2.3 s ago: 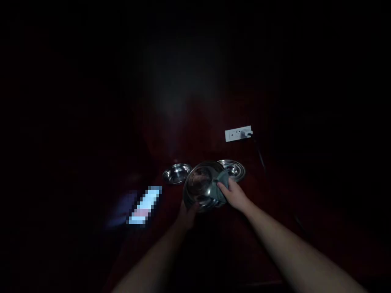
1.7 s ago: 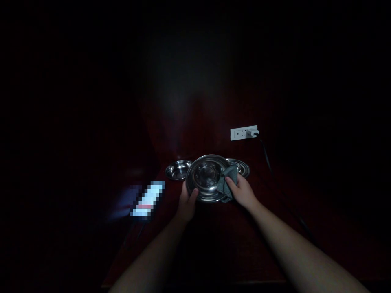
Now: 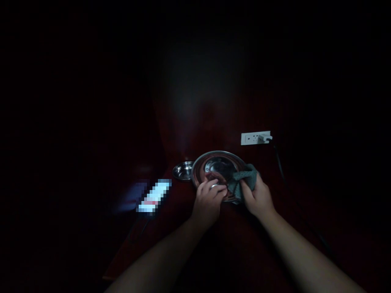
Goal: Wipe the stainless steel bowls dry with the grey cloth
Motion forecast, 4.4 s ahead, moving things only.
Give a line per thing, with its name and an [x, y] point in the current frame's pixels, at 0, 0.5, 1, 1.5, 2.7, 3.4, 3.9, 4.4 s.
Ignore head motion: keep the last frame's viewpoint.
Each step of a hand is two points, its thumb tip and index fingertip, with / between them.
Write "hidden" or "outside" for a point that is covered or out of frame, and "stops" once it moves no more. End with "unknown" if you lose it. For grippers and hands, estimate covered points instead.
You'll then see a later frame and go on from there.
deep stainless steel bowl: [219, 175] [223, 176] [229, 193] [231, 198] [217, 192] [227, 201] [210, 186] [201, 180]
grey cloth: [243, 181] [258, 170] [255, 174] [252, 172] [218, 193] [241, 174] [231, 184] [224, 187]
left hand: [221, 199]/[229, 193] [225, 203]/[233, 198] [225, 213]/[229, 214] [217, 211]/[222, 218] [210, 184]/[220, 180] [221, 205]/[235, 213] [204, 197]/[216, 195] [194, 185]/[204, 181]
right hand: [242, 181]/[241, 174] [253, 178]/[249, 168] [251, 181]/[248, 187] [249, 175]/[243, 172] [221, 206]/[215, 181] [239, 182]/[231, 178] [232, 184]/[224, 184] [217, 202]/[215, 180]

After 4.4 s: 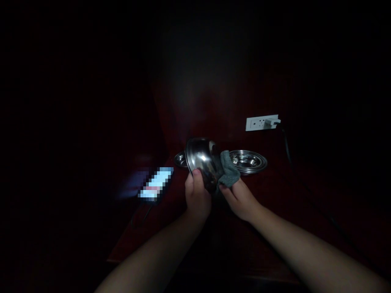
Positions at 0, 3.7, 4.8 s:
deep stainless steel bowl: [203, 164] hidden [232, 176]
grey cloth: [228, 171] [219, 165] [245, 169]
right hand: [221, 186]/[219, 165] [223, 190]/[219, 166] [244, 164]/[242, 159]

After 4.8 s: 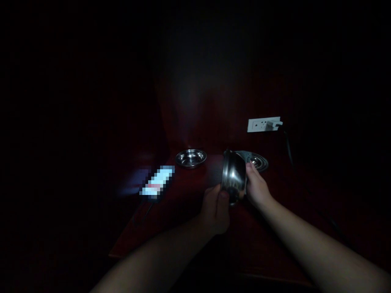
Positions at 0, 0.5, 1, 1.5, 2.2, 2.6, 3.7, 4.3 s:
deep stainless steel bowl: [234, 176] [229, 166] [221, 161] [210, 162] [225, 168] [228, 171] [224, 170] [224, 170]
grey cloth: [247, 169] [243, 186] [239, 186] [229, 177] [235, 165] [238, 165] [243, 166] [236, 167]
left hand: [225, 192]/[238, 198] [229, 192]/[240, 190] [233, 189]/[240, 174] [224, 179]/[231, 167] [241, 191]/[243, 176] [245, 201]/[242, 175] [239, 194]/[234, 174] [245, 199]/[238, 175]
right hand: [246, 165]/[243, 159] [237, 166]/[230, 163] [236, 169]/[229, 165] [250, 170]/[230, 161] [235, 177]/[234, 155] [234, 180]/[239, 153] [250, 173]/[241, 170] [242, 174]/[237, 155]

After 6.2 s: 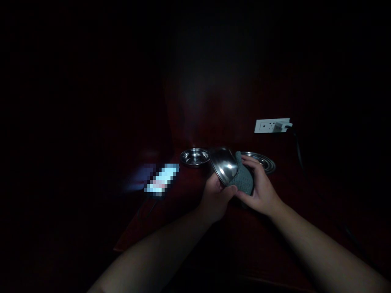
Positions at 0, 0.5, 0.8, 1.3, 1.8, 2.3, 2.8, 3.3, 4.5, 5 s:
deep stainless steel bowl: [224, 166] [237, 168] [238, 169] [240, 170] [244, 171] [236, 171] [234, 171] [240, 171] [237, 174] [244, 178]
grey cloth: [243, 175] [255, 176] [256, 178] [260, 178] [260, 181] [256, 183] [258, 188] hidden [253, 177] [260, 173]
left hand: [239, 187]/[235, 170] [253, 211]/[258, 194] [258, 220]/[260, 202] [252, 212]/[261, 201] [257, 223]/[259, 203] [252, 211]/[255, 196] [243, 203]/[262, 189] [259, 230]/[269, 186] [223, 174]/[232, 183] [231, 182]/[240, 196]
right hand: [233, 192]/[242, 161] [259, 183]/[253, 156] [260, 181]/[254, 155] [264, 182]/[255, 154] [263, 197]/[256, 156] [261, 184]/[246, 160] [263, 171]/[245, 166] unknown

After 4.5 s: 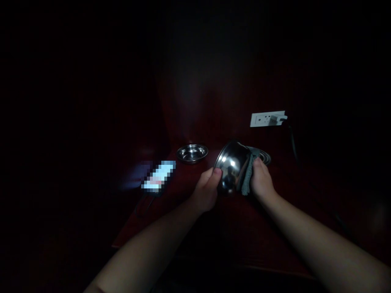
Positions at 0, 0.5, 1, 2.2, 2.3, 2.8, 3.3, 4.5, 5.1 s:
deep stainless steel bowl: [232, 168] [239, 171] stops
grey cloth: [249, 170] [255, 165] hidden [254, 161] [254, 161] [253, 161] [254, 160] stops
left hand: [218, 168]/[228, 177] [226, 175]/[235, 189] [228, 179]/[237, 192] [230, 182]/[239, 192] stops
right hand: [256, 157]/[244, 159] [266, 154]/[249, 161] unknown

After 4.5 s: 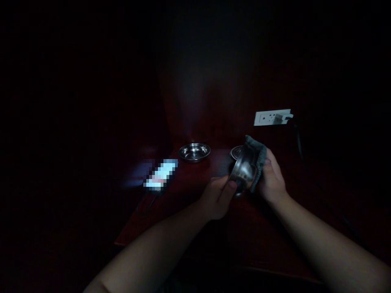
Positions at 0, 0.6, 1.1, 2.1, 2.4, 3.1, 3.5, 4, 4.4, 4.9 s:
deep stainless steel bowl: [244, 169] [244, 169] [243, 168] [234, 170] [222, 163] [225, 157] [227, 157] [231, 158] [233, 160] [235, 162]
grey cloth: [258, 159] [258, 157] [253, 159] [237, 160] [229, 161] [240, 166] [243, 168] [245, 168] stops
left hand: [235, 183]/[247, 190] [234, 184]/[246, 191] [236, 184]/[242, 194] [227, 174]/[235, 184] [216, 164]/[228, 170] [210, 164]/[223, 168] [208, 162]/[219, 166] [216, 164]/[228, 176] [218, 166]/[232, 177] [221, 171]/[236, 180]
right hand: [265, 160]/[254, 146] [262, 163]/[254, 144] [254, 174]/[251, 146] [231, 181]/[235, 151] [223, 175]/[230, 147] [242, 158]/[242, 144] [244, 157]/[243, 145] [248, 156]/[244, 146] [250, 156]/[246, 147] [253, 158]/[245, 147]

